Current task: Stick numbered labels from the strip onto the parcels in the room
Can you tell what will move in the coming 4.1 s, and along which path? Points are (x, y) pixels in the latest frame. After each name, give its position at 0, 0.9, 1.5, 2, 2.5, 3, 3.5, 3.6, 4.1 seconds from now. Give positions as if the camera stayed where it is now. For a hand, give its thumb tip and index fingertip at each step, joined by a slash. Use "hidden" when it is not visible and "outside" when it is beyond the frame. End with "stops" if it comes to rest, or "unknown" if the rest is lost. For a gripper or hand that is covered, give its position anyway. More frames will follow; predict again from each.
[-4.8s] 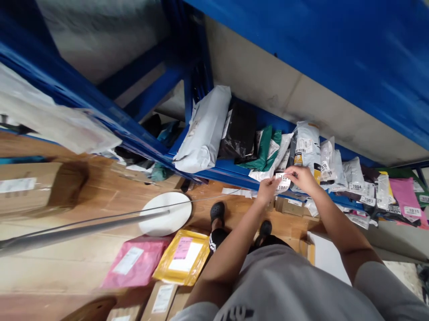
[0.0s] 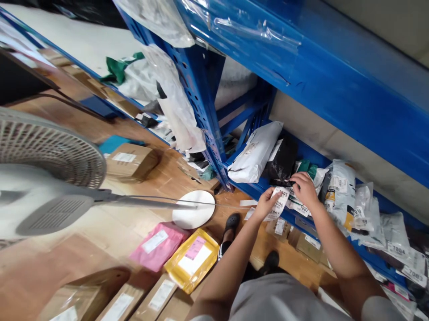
strip of numbered labels: (278, 203) (281, 195) (278, 181) (279, 185) (247, 191) (248, 184) (245, 192) (244, 194) (228, 206)
left hand: (283, 193)/(279, 197) (282, 186)/(279, 194) (272, 166)/(275, 171) (273, 166)/(275, 174) (245, 184)/(249, 190) (247, 171)/(241, 186) (246, 177)/(247, 187) (247, 187)/(249, 194) (231, 201)/(234, 207)
right hand: (295, 184)/(286, 183) (286, 186)/(287, 183) (282, 159)/(274, 163) (277, 164)/(277, 161) (273, 164)/(262, 162) (249, 171)/(249, 168) (251, 169)/(251, 168) (251, 169)/(251, 169) (252, 178)/(251, 168)

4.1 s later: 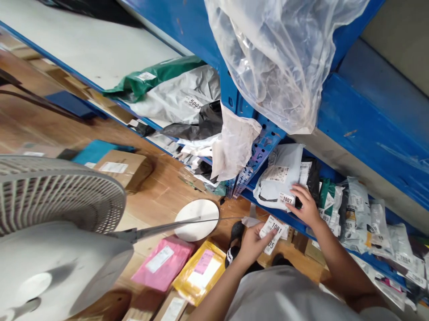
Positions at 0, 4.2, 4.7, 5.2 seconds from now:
strip of numbered labels: (273, 235) outside outside outside
left hand: (278, 231)/(276, 234) outside unknown

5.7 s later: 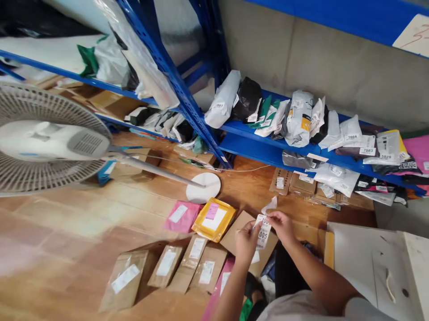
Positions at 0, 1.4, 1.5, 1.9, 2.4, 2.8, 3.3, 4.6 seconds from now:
strip of numbered labels: (263, 232) (255, 237) (244, 254) outside hidden hidden hidden (224, 312)
left hand: (262, 221)/(259, 230) (247, 231)/(252, 243) (232, 252)/(241, 259) unknown
right hand: (264, 218)/(266, 216) (292, 163)/(289, 161) (269, 187)/(270, 186) outside outside outside outside (240, 295)/(239, 292)

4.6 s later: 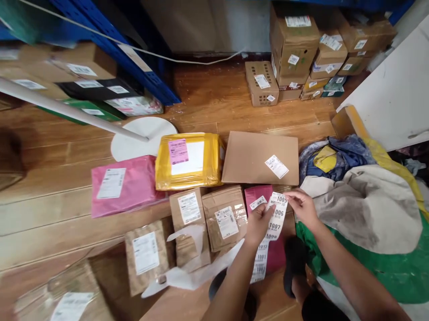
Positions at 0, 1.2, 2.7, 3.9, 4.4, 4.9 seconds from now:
strip of numbered labels: (273, 226) (268, 233) (275, 244) hidden (219, 249) (202, 257)
white label numbered 1006: hidden hidden (278, 234) (209, 189) (213, 183) (208, 190)
left hand: (277, 205)/(275, 213) (274, 203)/(268, 207) (273, 234)/(270, 244) unknown
right hand: (285, 195)/(281, 195) (276, 196)/(276, 193) (272, 230)/(268, 223) (208, 190)/(208, 191) (213, 185)/(216, 185) (189, 211)/(199, 205)

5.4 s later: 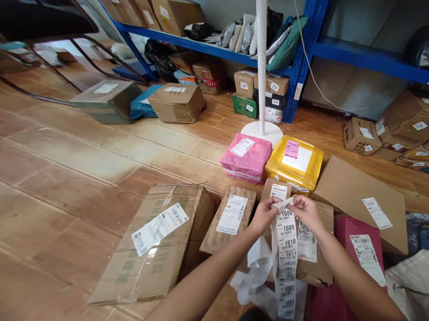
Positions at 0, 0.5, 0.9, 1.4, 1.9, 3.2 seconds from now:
strip of numbered labels: (287, 248) (285, 246) (275, 244) (267, 240) (275, 243) (299, 269)
white label numbered 1007: (284, 204) (278, 194) (275, 197) (258, 193) (255, 176) (262, 177)
left hand: (282, 201)/(284, 204) (272, 194)/(274, 201) (271, 194)/(271, 195) (259, 192)/(253, 199) (257, 214)/(257, 214) (303, 222)/(300, 229)
right hand: (287, 204)/(295, 206) (276, 196)/(280, 196) (274, 194)/(278, 195) (259, 188)/(260, 189) (257, 176)/(257, 177) (307, 227)/(307, 223)

